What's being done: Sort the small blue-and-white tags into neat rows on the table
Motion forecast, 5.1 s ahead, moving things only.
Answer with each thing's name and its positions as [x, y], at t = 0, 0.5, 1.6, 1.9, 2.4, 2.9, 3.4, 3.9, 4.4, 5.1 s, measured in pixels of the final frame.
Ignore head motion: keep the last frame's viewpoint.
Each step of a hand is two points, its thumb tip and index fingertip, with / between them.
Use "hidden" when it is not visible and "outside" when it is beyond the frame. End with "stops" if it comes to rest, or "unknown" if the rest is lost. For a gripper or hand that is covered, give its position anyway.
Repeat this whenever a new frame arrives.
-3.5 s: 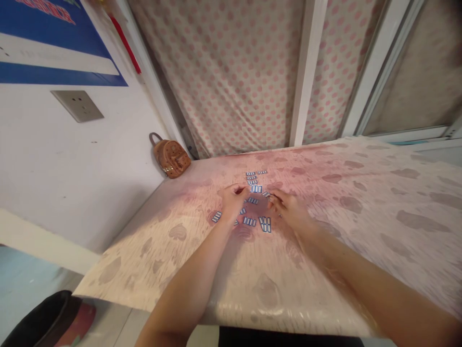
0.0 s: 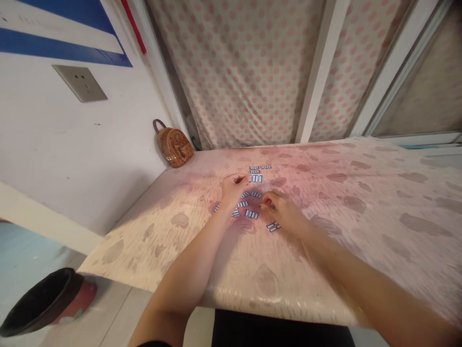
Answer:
stack of blue-and-white tags: [256, 178] [255, 176] [263, 184] [270, 187] [272, 188] [272, 189] [273, 187] [248, 174] [241, 169] [267, 187]
blue-and-white tag: [252, 215] [251, 215] [271, 188] hidden hidden hidden hidden hidden hidden hidden
blue-and-white tag: [256, 195] [256, 195] [256, 195] [256, 195] [256, 195] [256, 195] [256, 195] [256, 195] [254, 193] [272, 188]
left hand: [250, 177]/[252, 178] [249, 177]/[250, 177] [258, 182]/[259, 183] [266, 185]/[267, 186] [268, 186]/[268, 187] [268, 187]/[269, 188] [266, 184]/[266, 186] [243, 174]/[244, 174] [235, 170]/[237, 171] [263, 184]/[263, 186]
right hand: [264, 205]/[264, 205] [258, 216]/[257, 215] [278, 191]/[271, 192] [279, 189]/[279, 193] [280, 190]/[281, 194] [278, 190]/[280, 195] [275, 194]/[271, 186] [274, 193]/[271, 195] [259, 195]/[262, 195] [278, 188]/[272, 181]

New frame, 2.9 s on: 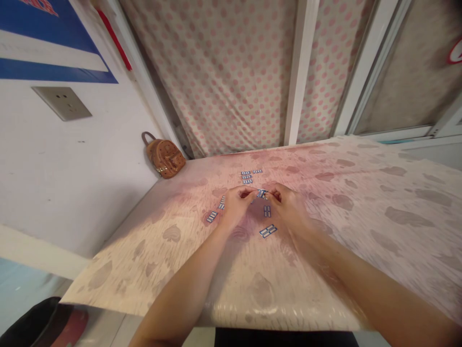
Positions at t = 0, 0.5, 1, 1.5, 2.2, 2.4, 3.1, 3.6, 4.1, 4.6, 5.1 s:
stack of blue-and-white tags: [261, 194] [262, 192] [238, 180] [231, 176] [257, 192] [259, 193] [260, 194] [261, 195] [261, 195] [261, 192] [259, 192]
blue-and-white tag: [247, 200] [247, 200] [247, 200] [246, 199] [260, 194] hidden hidden hidden hidden hidden hidden
left hand: [258, 192]/[259, 193] [255, 190]/[256, 192] [232, 181]/[234, 181] [224, 178]/[227, 178] [252, 190]/[253, 192] [255, 191]/[255, 193] [258, 193]/[258, 194] [258, 194]/[260, 195] [258, 193]/[259, 194] [255, 190]/[255, 192] [255, 191]/[257, 192]
right hand: [268, 194]/[271, 200] [265, 199]/[261, 191] [265, 198]/[263, 200] [251, 200]/[255, 200] [267, 192]/[261, 186] [269, 193]/[262, 187] [269, 194]/[262, 187] [269, 194]/[263, 188] [269, 193]/[264, 188] [262, 196]/[257, 189] [266, 191]/[267, 199]

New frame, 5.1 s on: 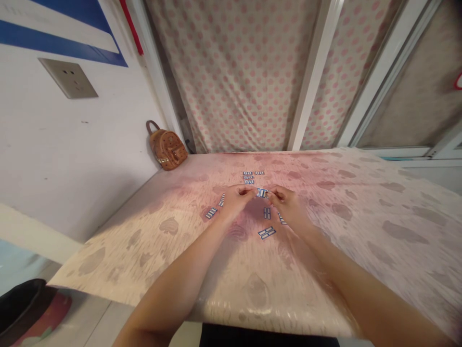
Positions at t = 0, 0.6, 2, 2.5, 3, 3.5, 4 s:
stack of blue-and-white tags: [262, 193] [233, 175] [247, 185] [260, 191] stops
blue-and-white tag: hidden [235, 212] [253, 195] hidden hidden hidden hidden
left hand: [258, 191]/[259, 193] [229, 175]/[229, 175] [241, 185]/[244, 185] [254, 190]/[255, 191] stops
right hand: [269, 193]/[269, 201] [241, 219]/[231, 218] [262, 196]/[257, 198] [268, 192]/[268, 196] [268, 192]/[268, 196] [267, 192]/[266, 192] [268, 193]/[268, 199]

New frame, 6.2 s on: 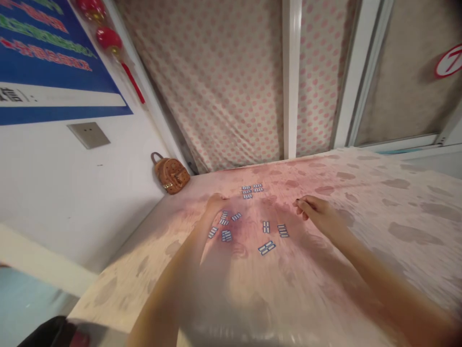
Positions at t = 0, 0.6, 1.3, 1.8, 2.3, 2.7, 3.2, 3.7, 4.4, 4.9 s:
blue-and-white tag: [236, 217] [242, 218] [254, 218] [261, 211] stops
blue-and-white tag: [225, 215] hidden hidden [228, 223] [247, 211] hidden hidden hidden hidden hidden
blue-and-white tag: [224, 222] [224, 222] [224, 222] [224, 222] [224, 222] [224, 222] [224, 222] [224, 222] [226, 224] [250, 210]
left hand: [230, 201]/[227, 205] [237, 215]/[239, 216] [257, 220]/[253, 217] [228, 228]/[221, 222] [250, 213]/[245, 215] [258, 213]/[258, 214] [258, 213]/[259, 214] [260, 213]/[260, 214] [223, 225]/[220, 223] [251, 210]/[248, 211]
right hand: [298, 202]/[298, 210] [264, 202]/[264, 210] [260, 216]/[259, 218] [265, 210]/[269, 216] [264, 210]/[267, 213] [265, 209]/[269, 213] [263, 212]/[266, 215] stops

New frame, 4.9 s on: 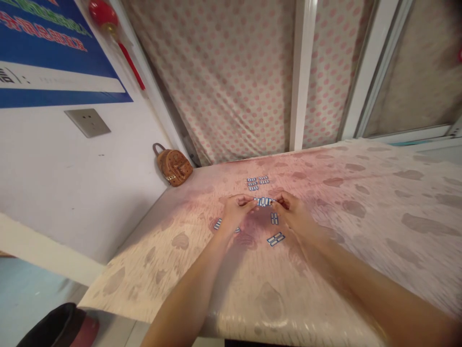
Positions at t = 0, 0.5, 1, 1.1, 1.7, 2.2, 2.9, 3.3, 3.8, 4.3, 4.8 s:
blue-and-white tag: [266, 201] [266, 202] [266, 201] [266, 201] [270, 200] [271, 198] [270, 202] [268, 203] [265, 200] [266, 201] [232, 187]
blue-and-white tag: [217, 225] [217, 225] [217, 225] [217, 225] [217, 225] [223, 216] [264, 201] hidden hidden hidden hidden
left hand: [260, 201]/[256, 202] [266, 201]/[264, 203] [267, 201]/[266, 203] [267, 201]/[265, 203] [230, 211]/[228, 210] [229, 214]/[223, 211] [266, 203]/[262, 205] [266, 203]/[260, 206] [264, 201]/[259, 201] [262, 200]/[263, 203] [230, 187]/[230, 190]
right hand: [272, 203]/[274, 207] [272, 203]/[273, 206] [271, 203]/[273, 202] [271, 203]/[272, 202] [274, 201]/[276, 204] [275, 200]/[277, 203] [269, 203]/[273, 205] [268, 203]/[271, 206] [269, 199]/[270, 207] [269, 201]/[271, 208] [266, 210]/[263, 213]

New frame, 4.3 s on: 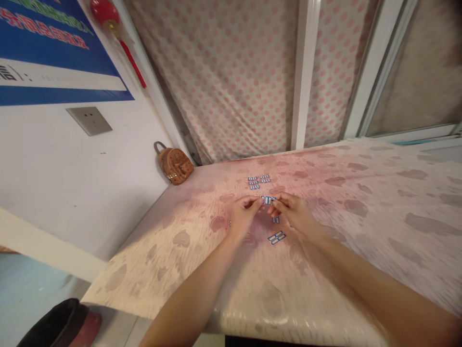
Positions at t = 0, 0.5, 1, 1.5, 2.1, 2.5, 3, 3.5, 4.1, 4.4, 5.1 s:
blue-and-white tag: [268, 200] [233, 185] [229, 185] [241, 191] [260, 198] [262, 197] [263, 197] [253, 194] [252, 195] [252, 195] [258, 198]
blue-and-white tag: [233, 224] [233, 224] [233, 222] [254, 215] [266, 197] hidden hidden hidden hidden hidden hidden
blue-and-white tag: [234, 228] [234, 228] [234, 228] [261, 222] [265, 224] [265, 224] [265, 224] [265, 224] [262, 223] [263, 209] [264, 199]
left hand: [264, 199]/[265, 201] [231, 186]/[232, 188] [224, 187]/[227, 188] [237, 192]/[238, 194] [254, 197]/[257, 200] [257, 198]/[259, 200] [259, 199]/[260, 202] [248, 195]/[250, 197] [247, 196]/[249, 198] [247, 196]/[249, 198] [253, 198]/[255, 200]
right hand: [270, 200]/[272, 207] [268, 209]/[264, 211] [238, 225]/[233, 221] [259, 213]/[262, 218] [265, 201]/[265, 207] [266, 201]/[270, 212] [266, 201]/[270, 213] [265, 216]/[268, 219] [269, 225]/[264, 221] [268, 211]/[264, 211] [265, 202]/[269, 206]

